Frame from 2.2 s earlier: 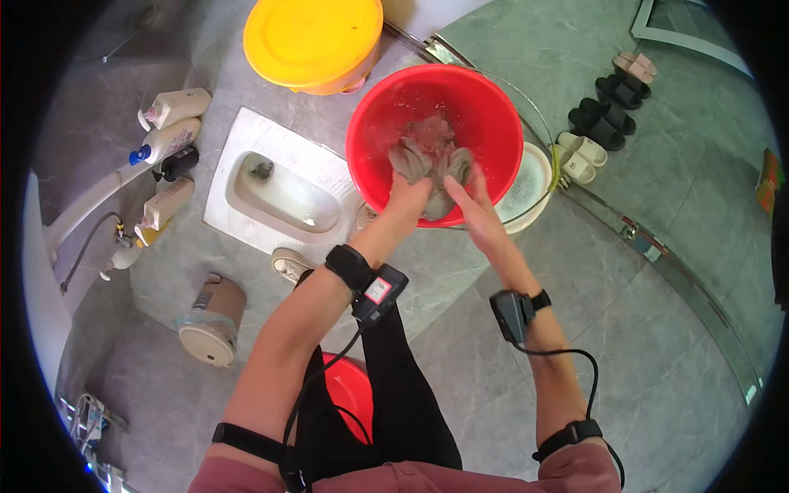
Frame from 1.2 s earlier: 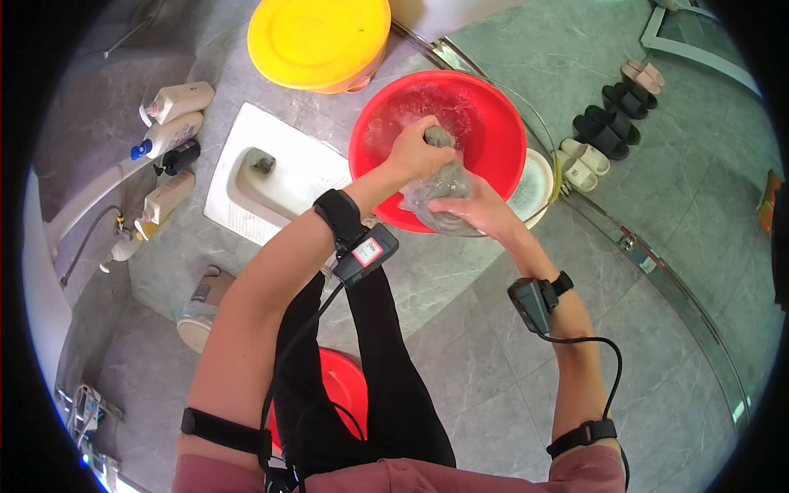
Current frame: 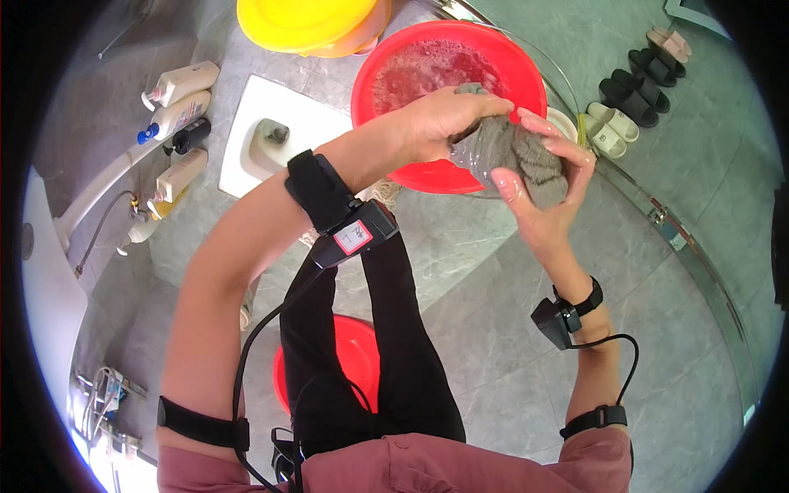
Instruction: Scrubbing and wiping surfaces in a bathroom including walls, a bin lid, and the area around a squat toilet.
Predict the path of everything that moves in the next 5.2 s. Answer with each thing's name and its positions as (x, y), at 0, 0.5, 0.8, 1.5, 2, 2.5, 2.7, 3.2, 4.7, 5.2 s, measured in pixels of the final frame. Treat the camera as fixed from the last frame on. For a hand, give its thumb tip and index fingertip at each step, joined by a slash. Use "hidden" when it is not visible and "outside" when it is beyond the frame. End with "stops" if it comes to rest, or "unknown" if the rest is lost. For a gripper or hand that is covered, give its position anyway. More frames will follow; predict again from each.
grey cloth rag: (508, 154) (495, 153) (496, 167) (444, 124) (380, 129) (277, 176) (242, 199) (258, 224) (367, 99) (419, 85)
red bucket with wire handle: (449, 105) (449, 105) (449, 105) (449, 105) (449, 105) (443, 121) (449, 148) (442, 236) (472, 254) (472, 254)
left hand: (509, 97)/(516, 107) (540, 135)/(527, 138) (541, 164)/(521, 154) (472, 90)/(465, 98) (359, 118)/(351, 93) (255, 169)/(252, 146) (219, 198)/(215, 171) (238, 221)/(236, 197) (342, 99)/(337, 86) (370, 70)/(369, 65)
right hand: (490, 174)/(546, 143) (474, 216)/(497, 224) (463, 234)/(483, 241) (449, 173)/(452, 170) (557, 134)/(584, 144) (475, 184)/(474, 200) (485, 219)/(481, 229) (477, 314)/(478, 320) (409, 95)/(397, 89) (453, 75)/(448, 81)

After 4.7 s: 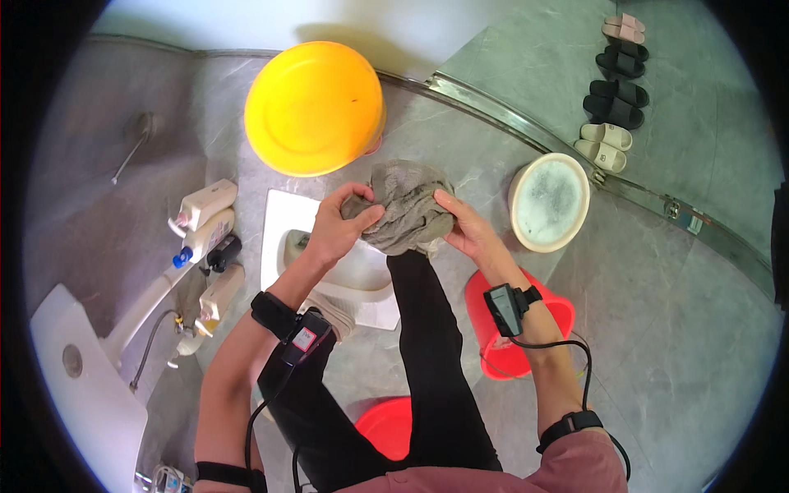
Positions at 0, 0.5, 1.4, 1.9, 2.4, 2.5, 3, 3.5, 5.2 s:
grey cloth rag: (404, 206) (438, 172) (452, 105) (477, 107) (487, 137) (484, 137) (436, 122) (457, 110) (453, 120)
left hand: (383, 212)/(374, 200) (390, 168)/(387, 162) (308, 175)/(309, 172) (239, 156)/(240, 145) (322, 163)/(301, 113) (337, 173)/(325, 122) (308, 153)/(303, 115) (279, 143)/(297, 110) (307, 116)/(289, 75)
right hand: (441, 194)/(425, 187) (465, 154)/(461, 159) (444, 95)/(449, 86) (444, 94)/(448, 89) (527, 124)/(540, 126) (519, 121)/(533, 125) (458, 110)/(470, 101) (439, 93)/(450, 86) (487, 121)/(480, 101)

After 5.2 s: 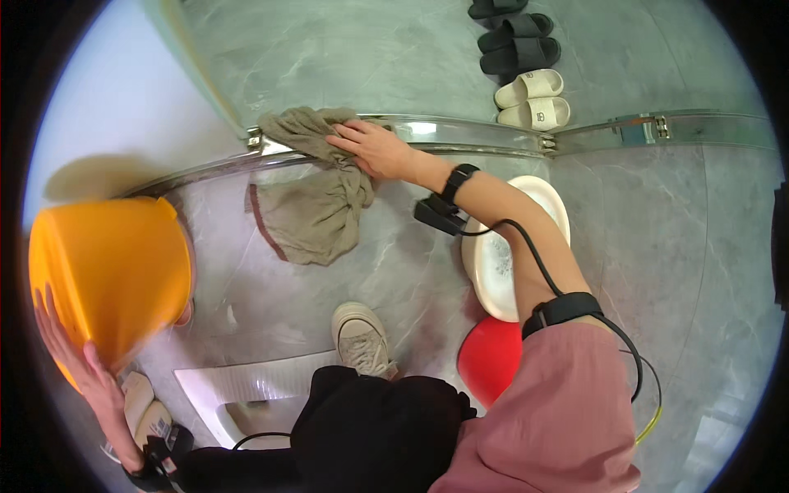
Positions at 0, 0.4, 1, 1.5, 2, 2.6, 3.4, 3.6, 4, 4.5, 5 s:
grey cloth rag: (313, 185) (433, 174) (449, 167) (340, 157) (285, 209) (357, 193) (433, 200) (413, 195) (355, 211) (260, 211) (252, 334)
yellow lidded bin: (111, 281) (110, 280) (108, 278) (95, 280) (90, 283) (103, 278) (108, 273) (108, 277) (107, 279) (105, 279) (110, 286)
right hand: (361, 158)/(336, 137) (516, 158)/(507, 139) (438, 142)/(448, 146) (267, 168)/(271, 149) (243, 224)/(239, 217) (329, 184)/(323, 177) (444, 148)/(460, 151) (384, 164)/(393, 155) (325, 195)/(332, 184) (217, 223)/(209, 207) (281, 374)/(250, 369)

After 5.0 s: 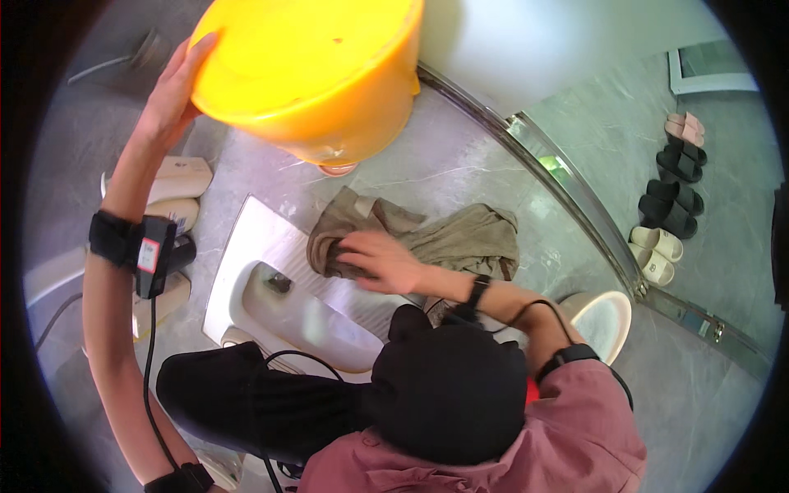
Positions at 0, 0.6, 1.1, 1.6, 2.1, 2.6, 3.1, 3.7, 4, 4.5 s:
grey cloth rag: (413, 237) (315, 281) (312, 291) (343, 273) (332, 194) (288, 187) (302, 161) (323, 75) (318, 80) (353, 111)
yellow lidded bin: (314, 71) (387, 81) (443, 128) (536, 223) stops
left hand: (213, 33)/(223, 31) (276, 65)/(255, 78) (295, 70)/(374, 97) (347, 265)/(351, 254) (314, 168)/(325, 145) (261, 194)/(237, 166) (276, 221)/(229, 179) (272, 228)/(231, 186) (270, 229)/(229, 184) (278, 220)/(246, 174)
right hand: (364, 286)/(343, 259) (330, 288)/(304, 282) (477, 86)/(446, 67) (489, 215)/(491, 196) (442, 135)/(427, 120) (300, 193)/(281, 137) (393, 101)/(365, 75) (321, 34)/(295, 18) (356, 53)/(336, 37) (390, 145)/(419, 123)

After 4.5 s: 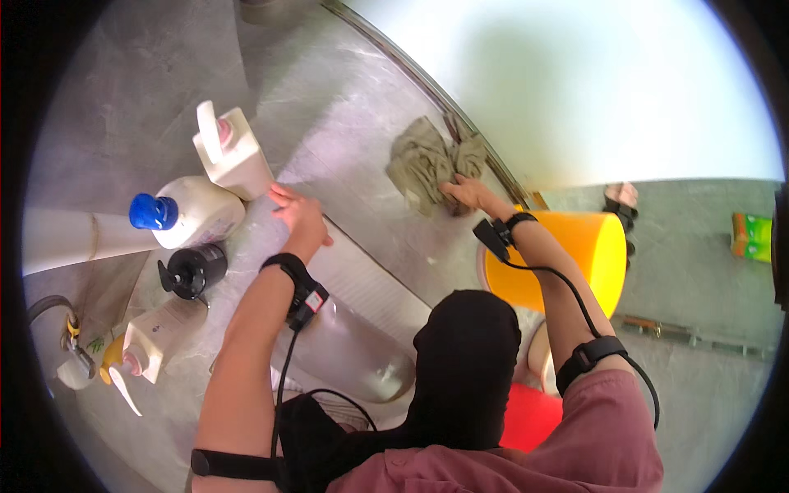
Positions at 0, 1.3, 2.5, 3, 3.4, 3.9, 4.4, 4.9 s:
grey cloth rag: (434, 163) (414, 98) (302, 36) (249, 73) (295, 126) (249, 82) (319, 44) (347, 186)
left hand: (326, 249)/(290, 194) (320, 257)/(276, 203) (326, 260)/(283, 210) (326, 260)/(285, 208) (324, 260)/(282, 209) (322, 261)/(282, 210) (327, 257)/(283, 206) (316, 258)/(300, 221)
right hand: (442, 196)/(454, 180) (426, 115)/(420, 92) (294, 56)/(303, 37) (231, 90)/(223, 74) (295, 151)/(274, 142) (235, 87)/(223, 76) (306, 56)/(312, 39) (359, 201)/(333, 183)

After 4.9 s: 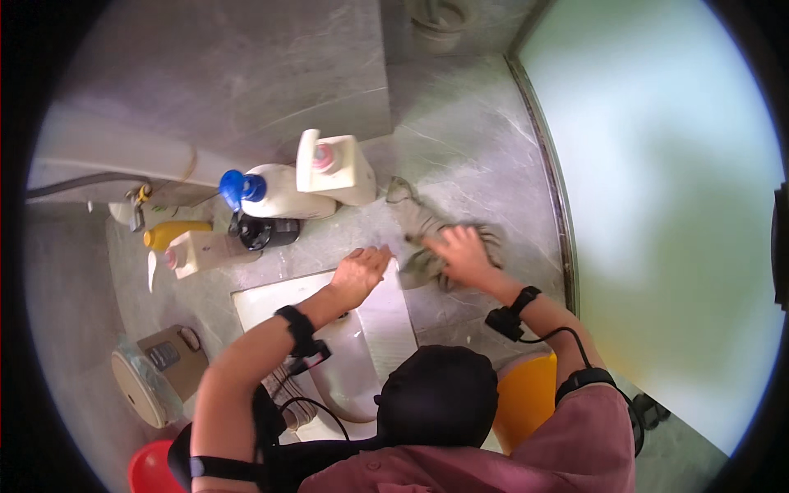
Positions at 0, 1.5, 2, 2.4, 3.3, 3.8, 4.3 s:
grey cloth rag: (441, 240) (385, 256) stops
cream square pump bottle: (338, 170) (150, 336) (110, 349) stops
cream square pump bottle: (210, 251) (210, 251) (210, 251) (201, 261) (226, 238) (229, 241) (154, 265)
white bottle with blue pump: (284, 192) (284, 192) (280, 199) (242, 239) (204, 285) (196, 286) (181, 282)
left hand: (375, 282)/(382, 245) (139, 319)/(133, 318) (129, 300)/(122, 280) (177, 243)/(170, 226) (186, 271)/(191, 263) (196, 265)/(195, 257) (139, 260)/(135, 255)
right hand: (445, 258)/(432, 229) (342, 199)/(348, 152) (263, 167)/(284, 139) (219, 215)/(245, 189) (186, 289)/(195, 271) (176, 293)/(183, 276) (148, 284)/(154, 268)

